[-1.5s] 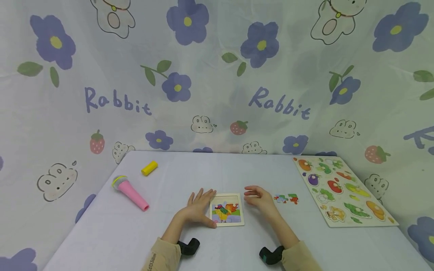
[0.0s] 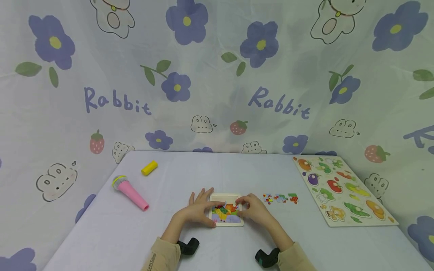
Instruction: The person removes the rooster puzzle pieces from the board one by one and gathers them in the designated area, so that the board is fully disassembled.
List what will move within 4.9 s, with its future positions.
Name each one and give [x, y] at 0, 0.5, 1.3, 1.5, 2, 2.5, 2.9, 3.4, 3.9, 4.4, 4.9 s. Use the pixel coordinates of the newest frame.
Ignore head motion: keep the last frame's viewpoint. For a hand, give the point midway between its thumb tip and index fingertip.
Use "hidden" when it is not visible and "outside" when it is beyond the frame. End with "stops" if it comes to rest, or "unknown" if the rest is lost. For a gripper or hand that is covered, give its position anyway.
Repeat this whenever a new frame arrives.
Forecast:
orange rooster tail puzzle piece: [234, 208] [233, 208] [233, 206] [234, 204] [244, 203] [259, 200] [269, 200] [279, 200] [290, 203] [294, 206] [296, 207]
right hand: [232, 212] [233, 213] [233, 208] [235, 205] [244, 202] [260, 200] [272, 199] [283, 200] [294, 205] [298, 208] [300, 207]

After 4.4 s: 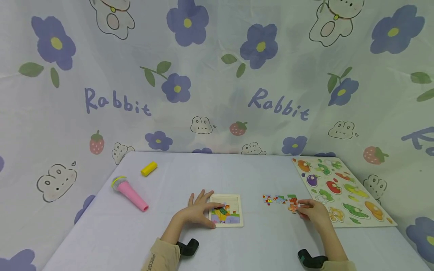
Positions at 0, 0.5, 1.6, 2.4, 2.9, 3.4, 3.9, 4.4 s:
right hand: [298, 208] [300, 208] [278, 195] [253, 197] [239, 201] [225, 208] [220, 213] [221, 211]

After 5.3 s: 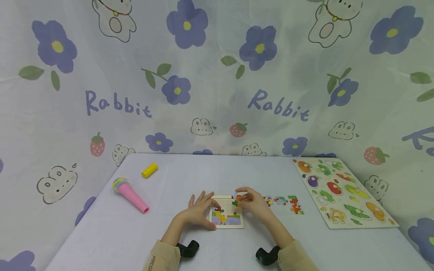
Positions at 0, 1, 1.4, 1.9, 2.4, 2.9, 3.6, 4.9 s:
green and orange rooster body puzzle piece: [239, 200] [253, 203] [261, 204] [270, 205] [279, 208] [286, 212] stops
right hand: [233, 199] [251, 203] [260, 204] [270, 205] [279, 206] [287, 212] [285, 205] [242, 198]

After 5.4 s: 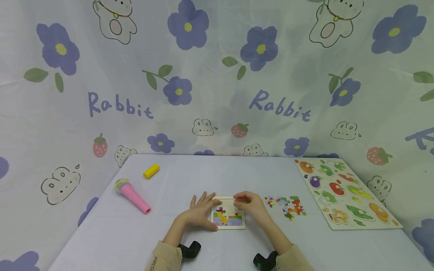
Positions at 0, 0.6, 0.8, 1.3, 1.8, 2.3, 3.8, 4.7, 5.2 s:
purple and yellow rooster chest puzzle piece: [219, 212] [219, 212] [219, 212] [219, 212] [219, 211] [219, 211] [249, 203] [263, 205] [271, 206]
right hand: [230, 203] [218, 211] [216, 214] [215, 216] [216, 211] [216, 212] [246, 203] [264, 205] [273, 207]

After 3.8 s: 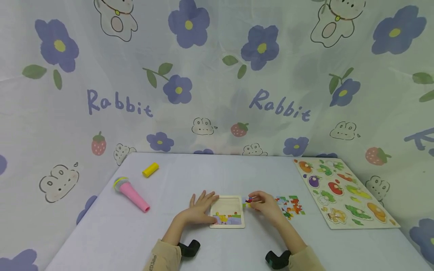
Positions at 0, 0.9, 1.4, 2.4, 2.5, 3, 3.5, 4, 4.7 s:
purple and yellow rooster chest puzzle piece: [248, 202] [263, 204] [270, 205] [276, 211] stops
right hand: [246, 202] [263, 204] [272, 207] [277, 211] [277, 210] [263, 204] [250, 206] [238, 212] [232, 223]

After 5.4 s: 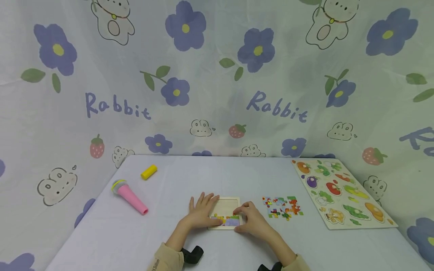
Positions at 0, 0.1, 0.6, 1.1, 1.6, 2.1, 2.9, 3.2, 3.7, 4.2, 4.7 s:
lavender and green corner puzzle piece: [235, 221] [235, 221] [235, 221] [246, 212] [257, 212] [263, 214] [284, 217] [294, 220] [304, 225] stops
right hand: [230, 225] [230, 224] [232, 220] [244, 209] [255, 210] [262, 212] [283, 214] [293, 218] [304, 224] [304, 224] [296, 214]

